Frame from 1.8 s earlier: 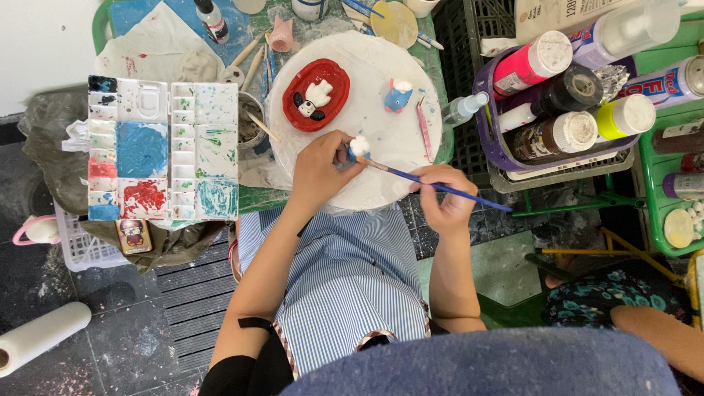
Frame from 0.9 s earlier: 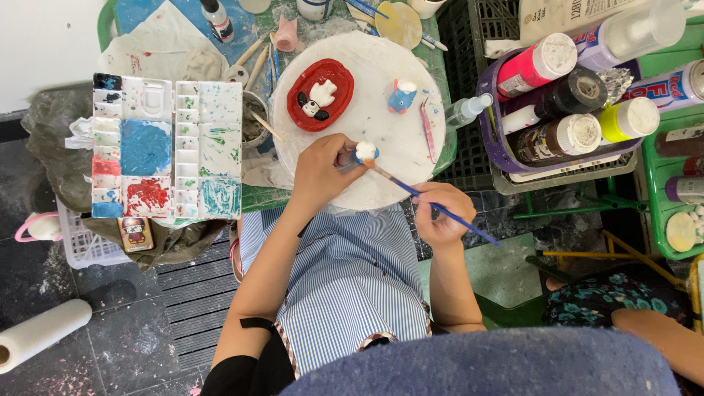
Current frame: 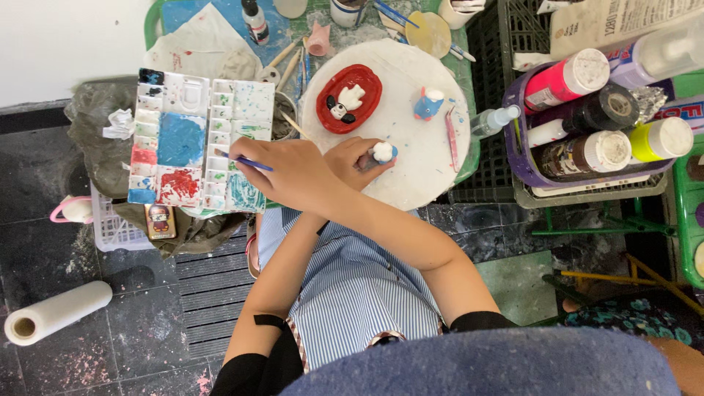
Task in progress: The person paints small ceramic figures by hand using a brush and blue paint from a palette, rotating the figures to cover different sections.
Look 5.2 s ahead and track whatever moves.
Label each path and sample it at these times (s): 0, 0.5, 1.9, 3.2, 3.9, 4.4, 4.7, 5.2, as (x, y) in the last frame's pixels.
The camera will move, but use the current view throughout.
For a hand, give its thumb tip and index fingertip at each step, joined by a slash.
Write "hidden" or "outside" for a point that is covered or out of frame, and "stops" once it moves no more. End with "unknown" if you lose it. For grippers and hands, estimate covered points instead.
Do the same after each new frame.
blue-handled paintbrush: (246, 162) (253, 166) (470, 190) (475, 180) (464, 199) (471, 185) (460, 182) (450, 150)
right hand: (236, 165)/(236, 154) (251, 174)/(246, 159) (463, 185)/(466, 179) (473, 175)/(471, 170) (451, 192)/(449, 187) (462, 177)/(458, 174) (441, 171)/(442, 173) (422, 149)/(432, 150)

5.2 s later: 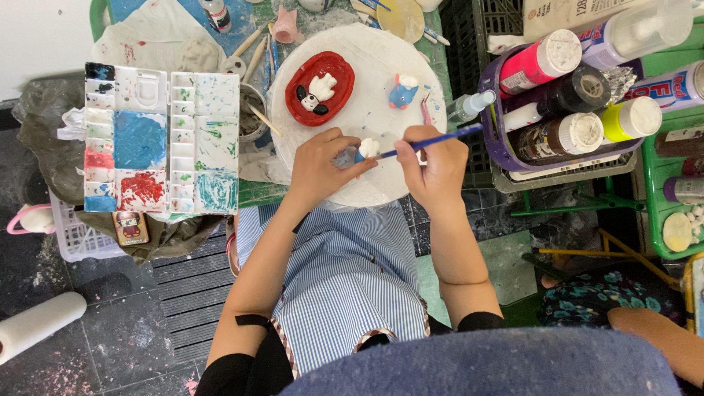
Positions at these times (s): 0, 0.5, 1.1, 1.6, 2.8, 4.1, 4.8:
blue-handled paintbrush: (427, 142) (435, 133) (425, 170) (451, 167) (453, 144) (462, 137) (460, 146)
left hand: (374, 167)/(357, 146) (373, 167)/(357, 145) (373, 167)/(357, 147) (372, 171)/(358, 148) (357, 173)/(362, 146) stops
right hand: (398, 142)/(408, 143) (413, 126)/(414, 130) (390, 158)/(406, 164) (423, 150)/(424, 162) (451, 138)/(441, 138) (453, 127)/(447, 136) (455, 136)/(446, 142)

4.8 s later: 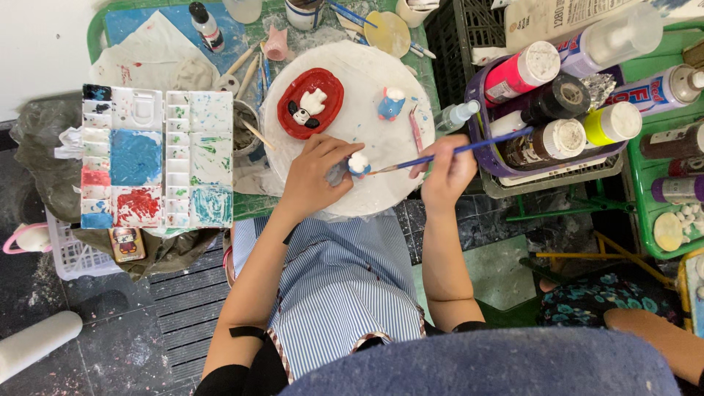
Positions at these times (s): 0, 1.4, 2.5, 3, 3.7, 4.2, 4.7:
blue-handled paintbrush: (450, 152) (442, 161) (454, 163) (290, 168) (300, 185) (431, 190) (430, 192)
left hand: (347, 179)/(359, 147) (353, 178)/(351, 145) (345, 178)/(345, 133) (304, 228)/(295, 201) (216, 226)/(203, 213) (332, 200)/(320, 179) (343, 177)/(328, 151)
right hand: (444, 143)/(436, 149) (443, 152)/(435, 155) (451, 153)/(446, 155) (275, 171)/(279, 159) (303, 191)/(297, 182) (426, 185)/(429, 181) (420, 187)/(426, 183)

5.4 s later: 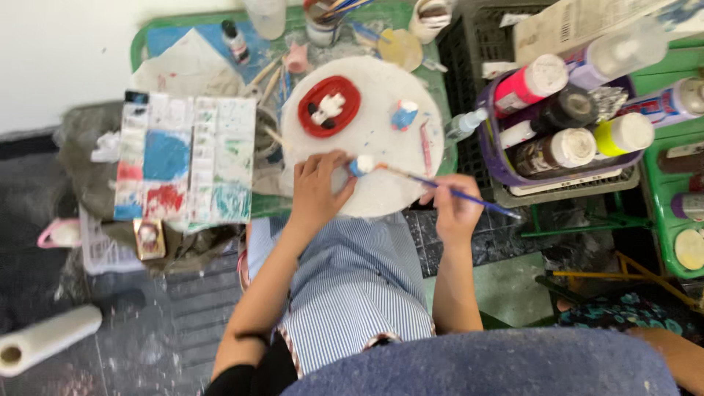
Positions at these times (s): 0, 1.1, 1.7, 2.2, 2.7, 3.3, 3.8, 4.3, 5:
blue-handled paintbrush: (447, 190) (442, 179) (454, 166) (444, 162) (441, 166) (430, 193) (423, 196) (433, 174) (342, 145)
blue and white ceramic figure: (361, 166) (354, 166) (361, 150) (356, 149) (356, 149) (355, 149) (352, 148) (336, 138) (232, 174)
left hand: (350, 177)/(338, 150) (351, 178)/(342, 145) (356, 174)/(347, 146) (353, 165)/(348, 145) (354, 169)/(350, 149) (350, 169)/(348, 148) (349, 168)/(346, 147) (330, 152)/(334, 139) (251, 188)/(234, 174)
right hand: (439, 181)/(441, 179) (417, 170)/(427, 166) (433, 167)/(441, 167) (424, 154)/(426, 154) (421, 157)/(423, 157) (404, 180)/(408, 175) (400, 178)/(406, 175) (427, 167)/(424, 163) (338, 142)/(333, 137)

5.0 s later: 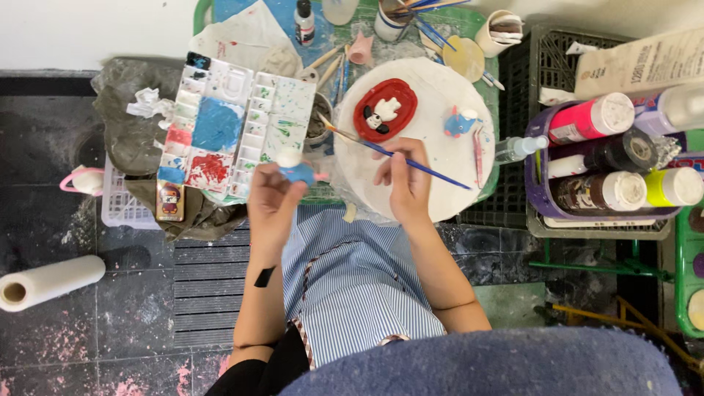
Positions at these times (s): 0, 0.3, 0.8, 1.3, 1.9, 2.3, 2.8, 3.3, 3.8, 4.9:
blue-handled paintbrush: (398, 157) (320, 150) (290, 161) (398, 167) (493, 213) (480, 216) (463, 220) (457, 207) (453, 202) (459, 198)
blue and white ceramic figure: (294, 168) (214, 157) (212, 162) (279, 154) (407, 168) (392, 165) stops
left hand: (300, 182)/(286, 166) (231, 169)/(204, 161) (225, 176)/(206, 165) (290, 171)/(272, 153) (408, 187)/(391, 162) (392, 181)/(374, 163) stops
right hand: (394, 154)/(390, 148) (315, 151)/(313, 142) (286, 167)/(281, 158) (399, 170)/(400, 162) (508, 214)/(497, 214) (486, 218)/(487, 215) (464, 220)/(468, 217) (461, 203)/(461, 205) (459, 197)/(456, 199) (466, 191)/(461, 194)

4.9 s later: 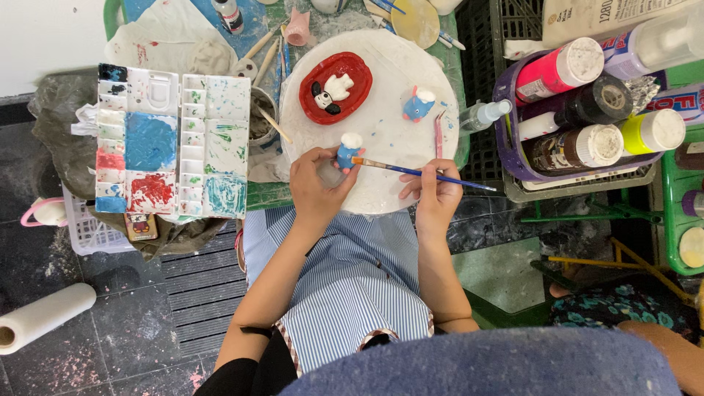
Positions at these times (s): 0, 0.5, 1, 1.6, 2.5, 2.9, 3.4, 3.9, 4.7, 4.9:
blue-handled paintbrush: (424, 174) (431, 176) (427, 175) (422, 172) (435, 174) (450, 182) (422, 195) (427, 205) (424, 202) (432, 200)
left hand: (354, 169)/(327, 152) (354, 169)/(325, 152) (353, 169)/(326, 152) (353, 170)/(326, 153) (354, 170)/(328, 152) (360, 166)/(335, 151) (358, 161)/(337, 151) (361, 163)/(338, 148) (368, 168)/(341, 150) (366, 167)/(340, 150)
right hand: (430, 165)/(425, 170) (434, 167)/(432, 170) (429, 168)/(429, 170) (425, 165)/(424, 168) (440, 165)/(436, 169) (454, 175)/(453, 176) (415, 190)/(421, 187) (422, 199)/(427, 197) (415, 195)/(420, 190) (428, 196)/(432, 192)

